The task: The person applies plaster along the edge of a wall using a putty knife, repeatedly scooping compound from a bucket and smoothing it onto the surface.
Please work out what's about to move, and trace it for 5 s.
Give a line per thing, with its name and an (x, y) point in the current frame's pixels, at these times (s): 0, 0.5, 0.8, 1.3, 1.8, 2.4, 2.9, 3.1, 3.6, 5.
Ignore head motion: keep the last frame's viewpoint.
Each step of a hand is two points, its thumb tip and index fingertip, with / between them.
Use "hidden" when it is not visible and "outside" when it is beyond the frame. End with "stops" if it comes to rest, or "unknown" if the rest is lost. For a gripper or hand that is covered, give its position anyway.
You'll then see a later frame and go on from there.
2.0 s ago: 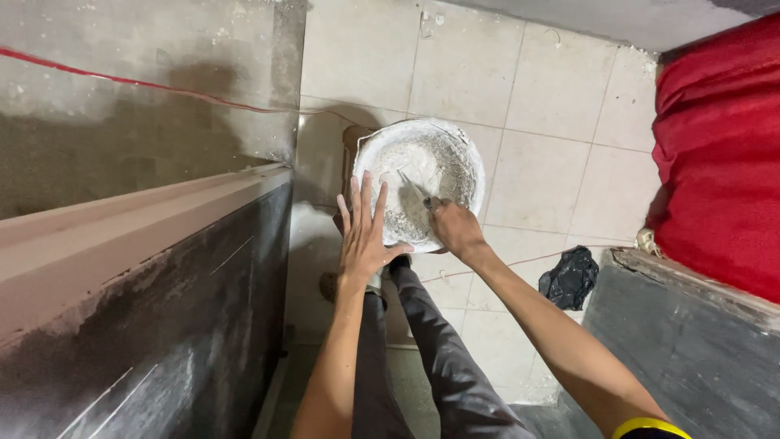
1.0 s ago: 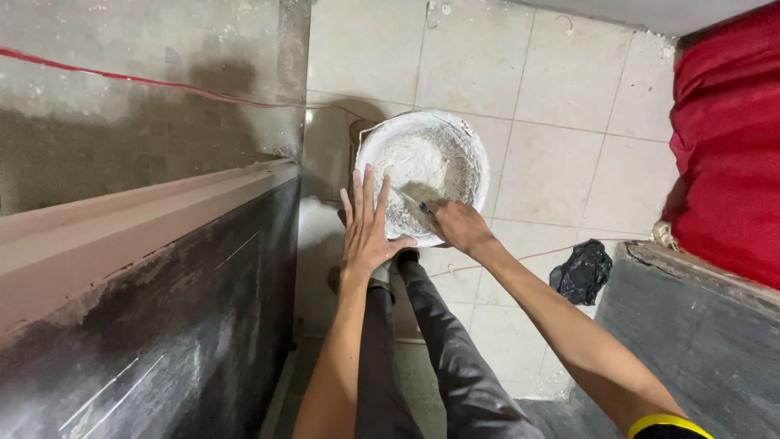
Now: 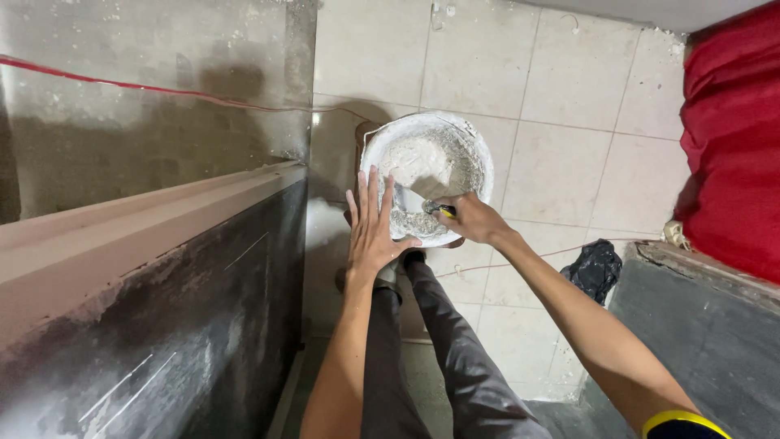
putty knife with black and yellow handle: (429, 207) (430, 223) (390, 251) (303, 277) (282, 279) (303, 258) (287, 254) (297, 253) (296, 250) (313, 252)
left hand: (420, 248)/(387, 175) (379, 251)/(342, 214) (332, 309)/(297, 280) (251, 382)/(182, 364) (252, 383)/(192, 362) (267, 363)/(217, 335) (270, 356)/(224, 325) (266, 357)/(223, 328) (266, 354)/(226, 323) (264, 354)/(221, 327)
right hand: (435, 216)/(437, 204) (439, 239)/(433, 231) (403, 266)/(393, 267) (307, 295)/(303, 285) (286, 294)/(284, 287) (309, 276)/(305, 268) (288, 272)/(287, 263) (299, 271)/(297, 266) (295, 269)/(297, 265) (316, 268)/(320, 253)

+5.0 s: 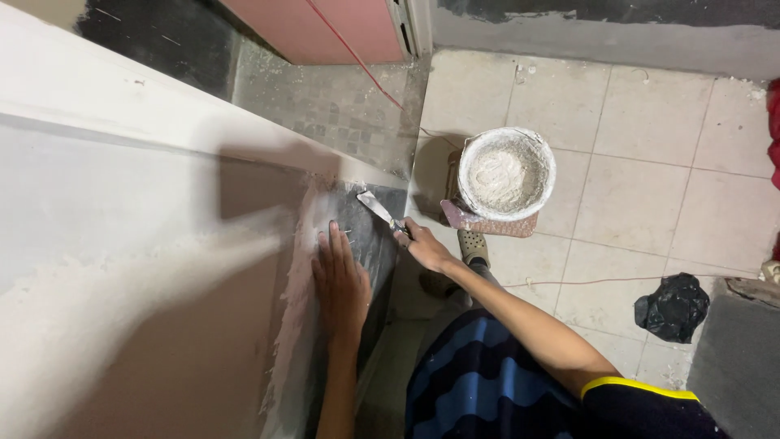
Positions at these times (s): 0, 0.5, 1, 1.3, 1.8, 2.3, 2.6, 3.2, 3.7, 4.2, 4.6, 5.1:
putty knife with black and yellow handle: (392, 223) (393, 214) (373, 229) (389, 219) (387, 224) (376, 227) (381, 222) (376, 225) (378, 224) (386, 218) (398, 213) (395, 224)
left hand: (358, 264)/(338, 231) (358, 265)/(339, 232) (354, 265)/(333, 235) (355, 269)/(333, 237) (355, 276)/(330, 243) (353, 281)/(331, 248) (353, 283)/(331, 250) (353, 281)/(331, 248) (356, 278)/(333, 244) (357, 272)/(337, 238) (360, 269)/(340, 238) (367, 282)/(348, 248)
right hand: (394, 233)/(397, 228) (399, 216)/(393, 222) (382, 235)/(374, 237) (398, 222)/(389, 231) (396, 231)/(384, 232) (389, 230)/(378, 233) (390, 226)/(382, 232) (387, 231)/(377, 233) (388, 226)/(379, 233) (394, 222)/(387, 227) (398, 221)/(402, 220) (403, 230)/(392, 237)

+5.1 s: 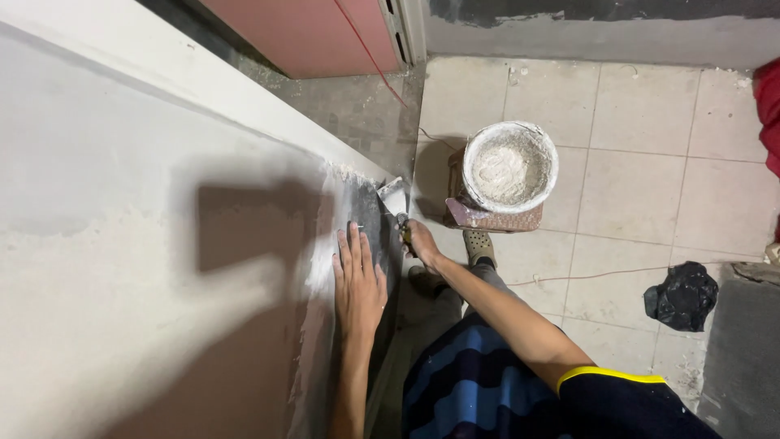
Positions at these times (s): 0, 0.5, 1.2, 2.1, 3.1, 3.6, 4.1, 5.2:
putty knife with black and yellow handle: (401, 217) (401, 219) (401, 214) (394, 211) (401, 209) (397, 210) (392, 212) (386, 210)
left hand: (377, 267)/(358, 233) (376, 270)/(358, 236) (376, 272)/(359, 238) (375, 268)/(357, 235) (381, 246)/(360, 213) stops
right hand: (409, 222)/(398, 230) (410, 225)/(395, 231) (412, 217)/(401, 219) (398, 221)/(401, 210) (396, 226)/(403, 216) (392, 228)/(399, 219) (387, 230)/(393, 214) (384, 226)/(390, 217)

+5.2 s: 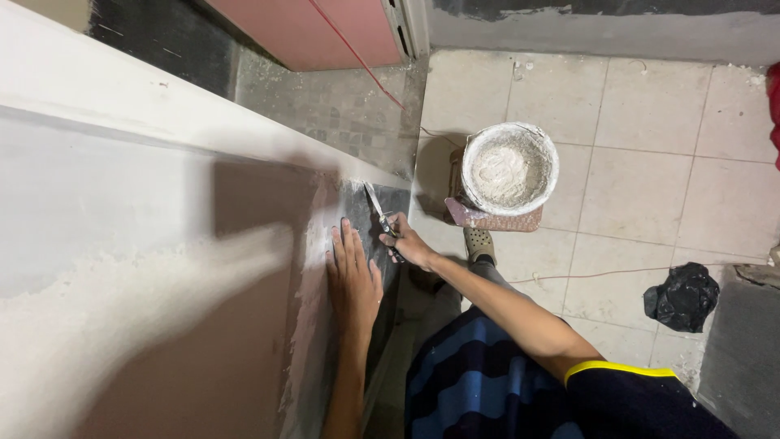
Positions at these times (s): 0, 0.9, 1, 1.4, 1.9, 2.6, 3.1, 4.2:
putty knife with black and yellow handle: (383, 219) (409, 214) (399, 216) (388, 226) (404, 230) (492, 171) (484, 157) (470, 189)
white plaster bucket: (511, 169) (511, 169) (511, 169) (511, 169) (511, 169) (511, 169) (466, 175) (466, 170)
left hand: (373, 262)/(352, 231) (373, 266)/(355, 232) (373, 267)/(355, 233) (371, 272)/(356, 238) (377, 277)/(360, 244) (423, 200)/(410, 170) (429, 196)/(410, 174) (421, 174)/(409, 155)
right hand: (380, 236)/(387, 226) (415, 220)/(401, 226) (406, 217)/(397, 229) (397, 224)/(390, 244) (409, 228)/(407, 244) (494, 179)/(500, 177) (483, 166)/(488, 160) (472, 196)/(478, 190)

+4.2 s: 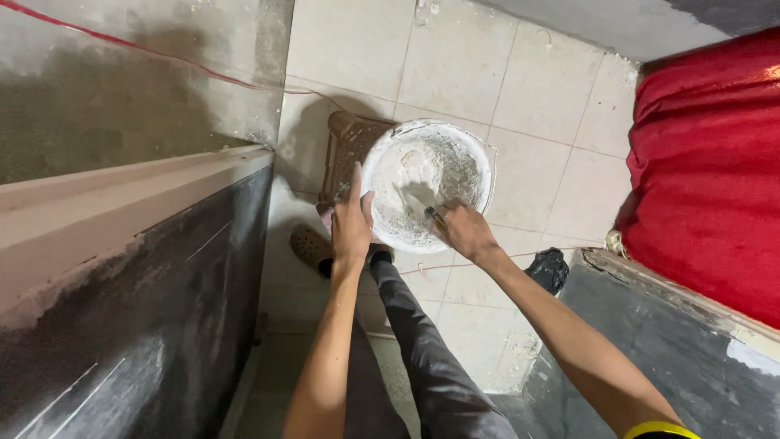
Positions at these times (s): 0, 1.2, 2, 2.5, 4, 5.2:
putty knife with black and yellow handle: (430, 212) (426, 227) (433, 224) (346, 257) (278, 263) (286, 262)
white plaster bucket: (427, 185) (426, 194) (462, 207) stops
left hand: (371, 194)/(355, 163) (369, 196)/(356, 165) (346, 242)/(334, 212) (256, 341)/(227, 305) (262, 371)/(230, 334) (269, 362)/(229, 334)
right hand: (434, 224)/(439, 214) (435, 241)/(436, 227) (443, 237)/(438, 232) (352, 286)/(347, 259) (276, 279)/(286, 266) (286, 276)/(295, 267)

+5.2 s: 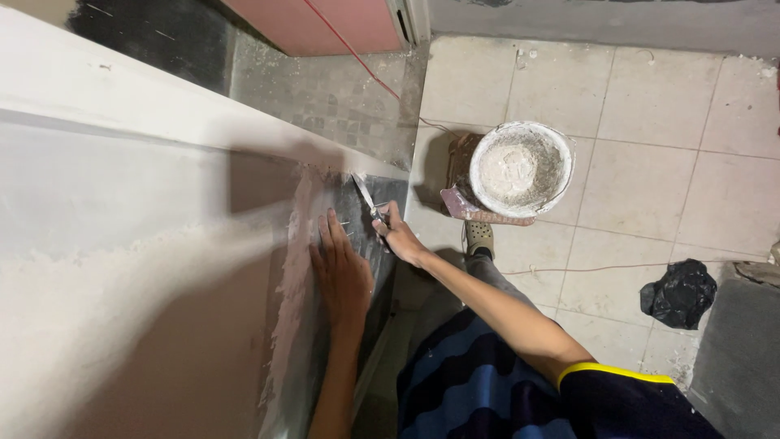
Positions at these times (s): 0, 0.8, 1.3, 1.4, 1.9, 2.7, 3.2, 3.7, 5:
left hand: (358, 255)/(334, 221) (356, 256)/(334, 222) (358, 259)/(333, 225) (358, 259)/(334, 225) (360, 253)/(338, 222) (371, 256)/(343, 225) (370, 255)/(347, 224) (375, 256)/(346, 226) (367, 254)/(337, 224)
right hand: (373, 220)/(380, 217) (387, 214)/(393, 209) (380, 220)/(385, 217) (375, 224)/(382, 221) (390, 219)/(396, 213) (386, 209)/(394, 206) (389, 217)/(394, 211) (392, 220)/(395, 208) (381, 220)/(387, 208)

